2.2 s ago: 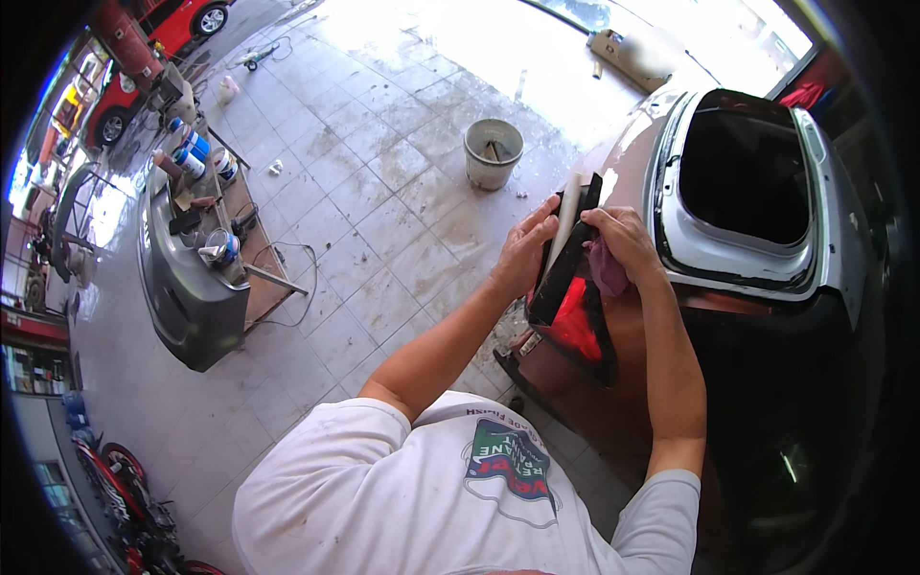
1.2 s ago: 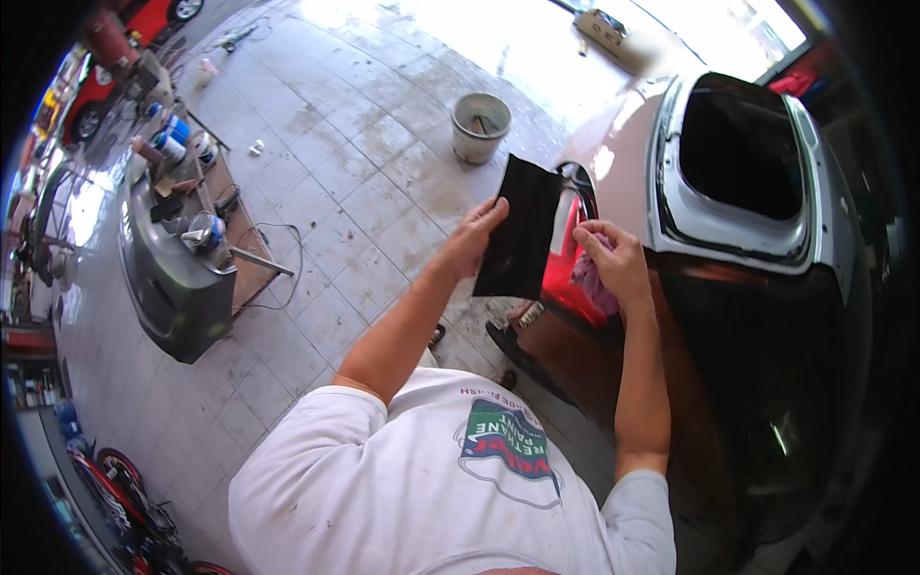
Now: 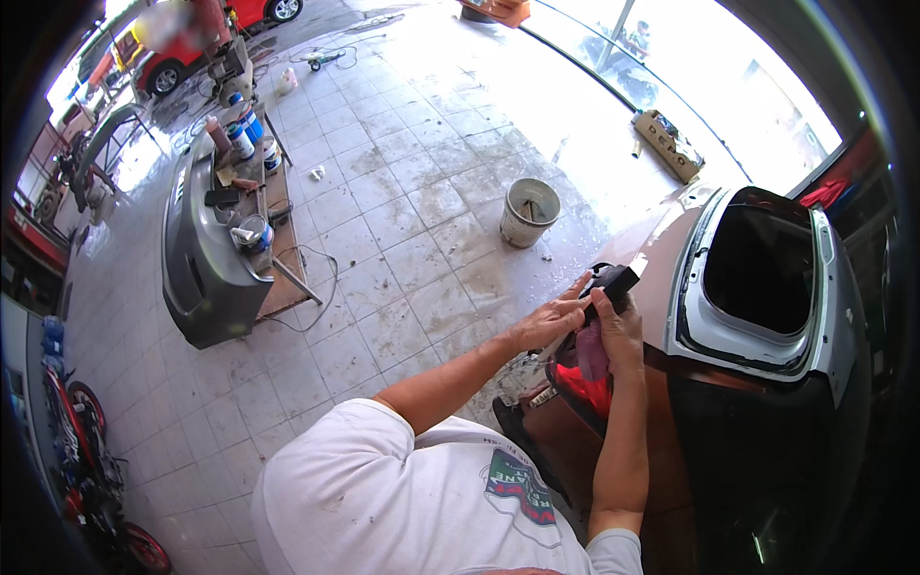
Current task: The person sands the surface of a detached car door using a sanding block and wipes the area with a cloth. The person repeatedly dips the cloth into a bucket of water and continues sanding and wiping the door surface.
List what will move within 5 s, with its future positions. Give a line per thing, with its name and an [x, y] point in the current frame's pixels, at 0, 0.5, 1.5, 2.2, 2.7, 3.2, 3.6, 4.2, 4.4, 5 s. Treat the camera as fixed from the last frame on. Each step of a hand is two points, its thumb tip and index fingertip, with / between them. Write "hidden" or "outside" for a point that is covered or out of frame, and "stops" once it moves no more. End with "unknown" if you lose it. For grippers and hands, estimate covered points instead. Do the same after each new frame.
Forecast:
white sanding block with black sandpaper: [597, 302] [579, 282] [589, 268] [630, 282] [625, 243] [635, 243] [623, 293] [636, 261] [637, 266] [616, 292]
pink cloth: [591, 349] [559, 377] [573, 372] [677, 334] [693, 344] [700, 351] [699, 351] [712, 348] [715, 346] [720, 352]
left hand: [585, 315]/[600, 299] [568, 293]/[584, 269] [589, 265]/[599, 263] [659, 287]/[649, 261] [637, 240]/[643, 238] [656, 243]/[653, 234] [637, 296]/[649, 283] [656, 266]/[655, 243] [654, 265]/[651, 246] [630, 296]/[629, 272]
right hand: [596, 289]/[599, 286] [549, 332]/[585, 305] [560, 331]/[579, 308] [673, 328]/[677, 321] [696, 338]/[694, 317] [704, 339]/[706, 325] [705, 341]/[708, 330] [714, 344]/[713, 326] [714, 347]/[714, 327] [719, 350]/[718, 333]

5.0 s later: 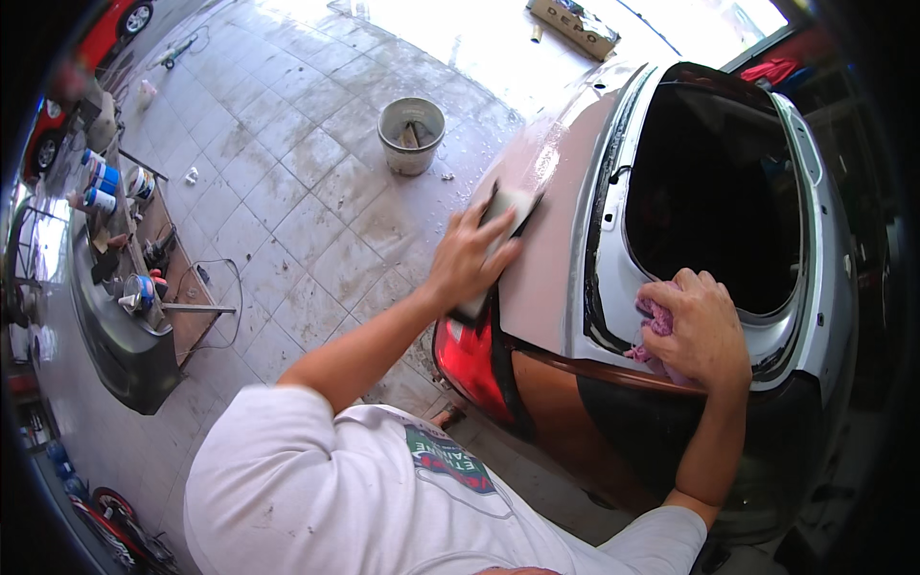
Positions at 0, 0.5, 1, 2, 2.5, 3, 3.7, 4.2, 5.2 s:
white sanding block with black sandpaper: [493, 247] [517, 214] [499, 241] [501, 204] [543, 145] [562, 130] [520, 180] [552, 135] [582, 100]
pink cloth: [657, 328] [656, 328] [658, 326] [650, 315] [662, 280] [607, 146] [618, 122] [626, 112] [625, 113]
left hand: [513, 249]/[509, 213] [540, 209]/[533, 177] [524, 241]/[516, 206] [521, 202]/[514, 171] [568, 136]/[557, 118] [582, 120]/[575, 103] [540, 182]/[540, 154] [574, 136]/[572, 116] [597, 101]/[599, 83]
right hand: [654, 328]/[652, 297] [656, 327]/[650, 299] [660, 324]/[653, 297] [652, 328]/[647, 296] [658, 273]/[652, 252] [601, 142]/[611, 133] [613, 117]/[618, 114] [624, 107]/[627, 105] [627, 109]/[627, 105]

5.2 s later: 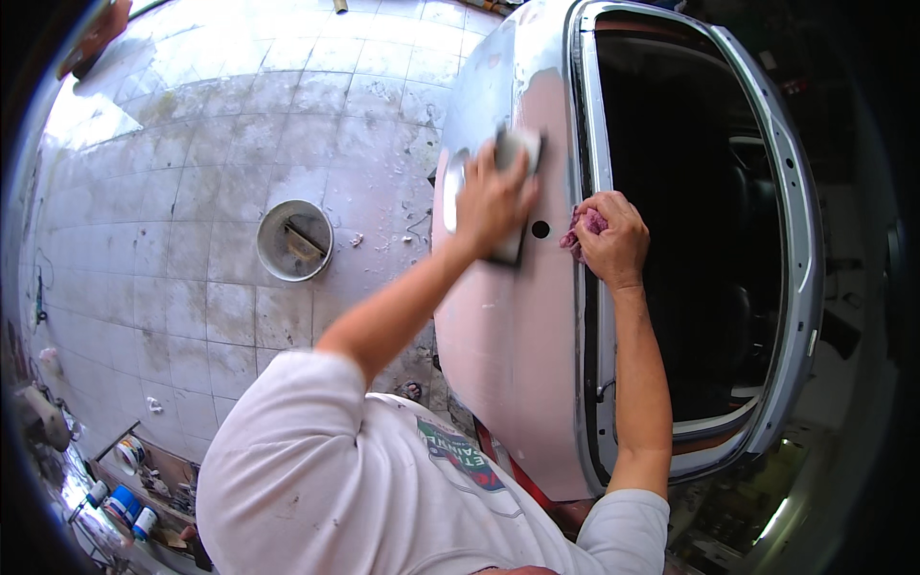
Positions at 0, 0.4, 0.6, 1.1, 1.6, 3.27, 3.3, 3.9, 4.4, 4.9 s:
white sanding block with black sandpaper: [512, 194] [487, 96] [508, 230] [511, 160] [488, 202] [489, 319] [504, 336] [517, 431] stops
pink cloth: [586, 227] [580, 220] [587, 230] [590, 231] [580, 257] [578, 261] [590, 267] [605, 264] [598, 260] [593, 267]
left hand: [531, 186]/[525, 153] [508, 88]/[503, 65] [526, 237]/[530, 193] [532, 156]/[529, 126] [517, 186]/[499, 154] [519, 314]/[500, 288] [523, 325]/[502, 299] [534, 428]/[521, 407] stops
right hand: [585, 214]/[587, 211] [576, 208]/[577, 203] [583, 219]/[585, 214] [584, 220]/[586, 217] [571, 249]/[573, 243] [576, 265]/[576, 251] [578, 265]/[579, 251] [599, 259]/[600, 247] [594, 256]/[592, 243] [584, 263]/[585, 250]

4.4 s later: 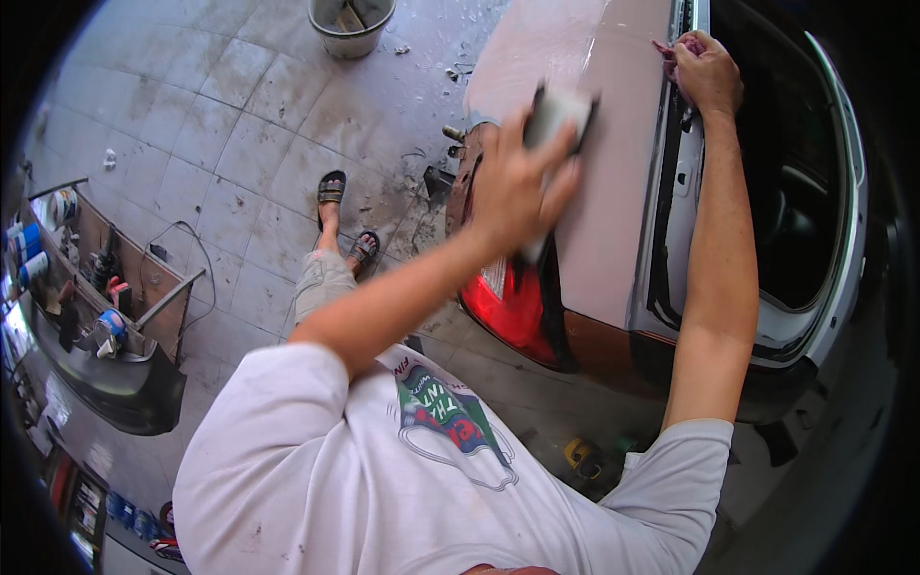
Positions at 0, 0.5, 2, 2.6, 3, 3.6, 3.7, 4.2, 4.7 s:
white sanding block with black sandpaper: [546, 170] [541, 167] outside outside outside outside outside [578, 21] [557, 88]
pink cloth: [681, 55] [677, 54] [688, 11] [689, 16] [687, 8] [686, 6] [687, 9] [678, 64] [666, 71]
left hand: [575, 171]/[567, 126] [564, 175]/[568, 128] outside outside outside outside outside [606, 18]/outside [587, 77]/[577, 44]
right hand: [680, 43]/[679, 39] [671, 41]/[672, 37] [686, 4]/[687, 4] [687, 10]/[688, 8] [684, 3]/[686, 0] outside outside/[684, 0] [671, 48]/[674, 50] [649, 59]/[665, 66]

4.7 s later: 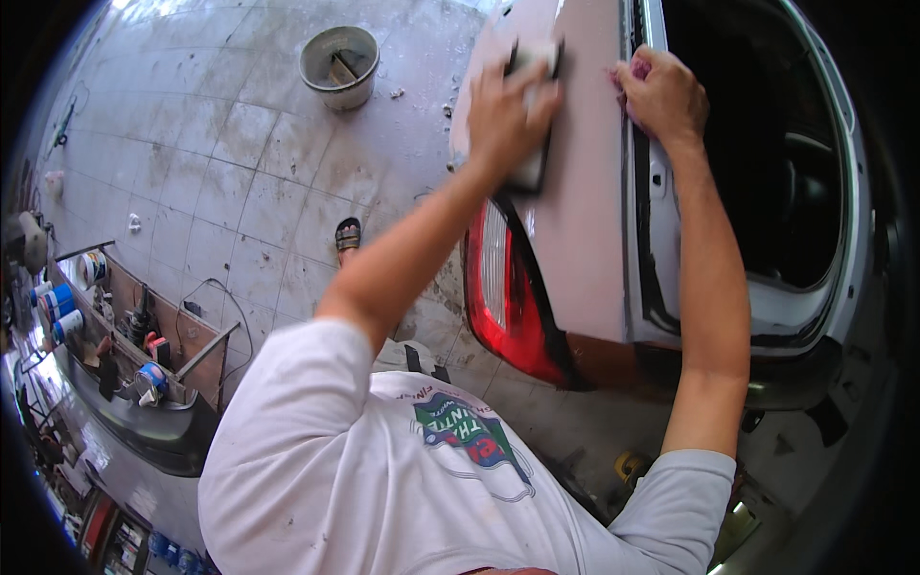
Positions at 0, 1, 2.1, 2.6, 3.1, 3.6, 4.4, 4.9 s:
white sanding block with black sandpaper: [530, 115] [516, 123] [530, 92] [544, 21] [287, 223] [237, 291] [544, 361] [588, 402]
pink cloth: [632, 73] [635, 64] [643, 82] [646, 94] [561, 152] [498, 164] [489, 386] [555, 425]
left hand: [555, 98]/[541, 67] [542, 100]/[527, 69] [554, 100]/[560, 63] [575, 19]/outside [297, 212]/[295, 204] [239, 271]/[241, 267] [527, 407]/[560, 379] [563, 250]/[532, 183]
right hand: [613, 65]/[631, 68] [615, 59]/[631, 58] [623, 73]/[645, 78] [631, 82]/[645, 89] [561, 148]/[571, 127] [499, 151]/[497, 147] [527, 384]/[496, 317] [604, 424]/[568, 386]

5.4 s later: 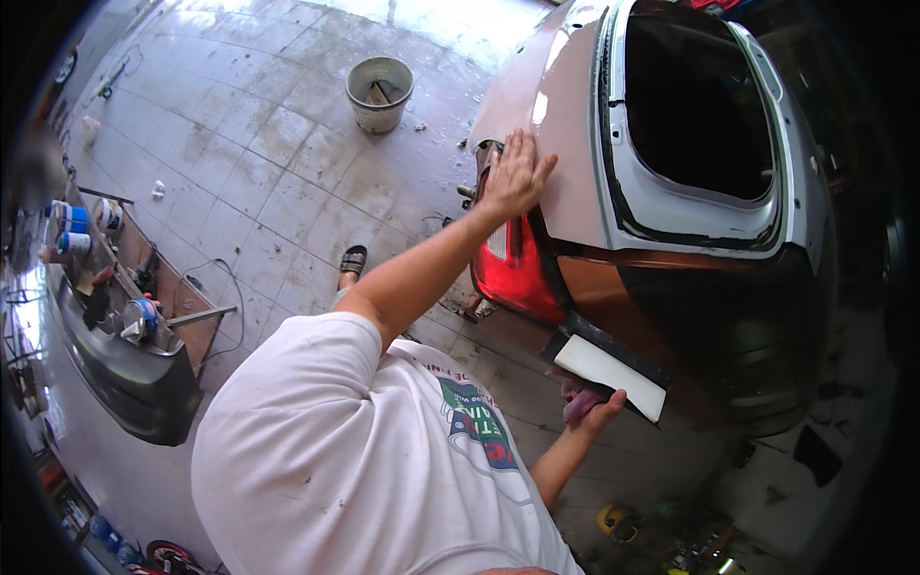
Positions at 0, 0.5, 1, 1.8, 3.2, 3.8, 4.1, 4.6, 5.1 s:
white sanding block with black sandpaper: [609, 374] [593, 319] [399, 162] [389, 63] [366, 131] [405, 39] [437, 0] [497, 99] [498, 105]
pink cloth: [581, 401] [574, 368] [401, 220] [412, 46] hidden [420, 42] [482, 5] [589, 117] [588, 112]
left hand: [551, 156]/[523, 130] [522, 184]/[516, 152] [392, 199]/[413, 137] [389, 68]/[394, 74] [380, 130]/[381, 121] [403, 34]/[411, 40] outside [519, 89]/[507, 85] [518, 105]/[519, 96]
right hand: [625, 397]/[600, 356] [601, 338]/[584, 305] [381, 174]/[393, 170] [378, 39]/[401, 55] [645, 59]/[671, 62] [417, 31]/[445, 33] outside/[504, 1] [541, 140]/[578, 93] [564, 113]/[578, 104]

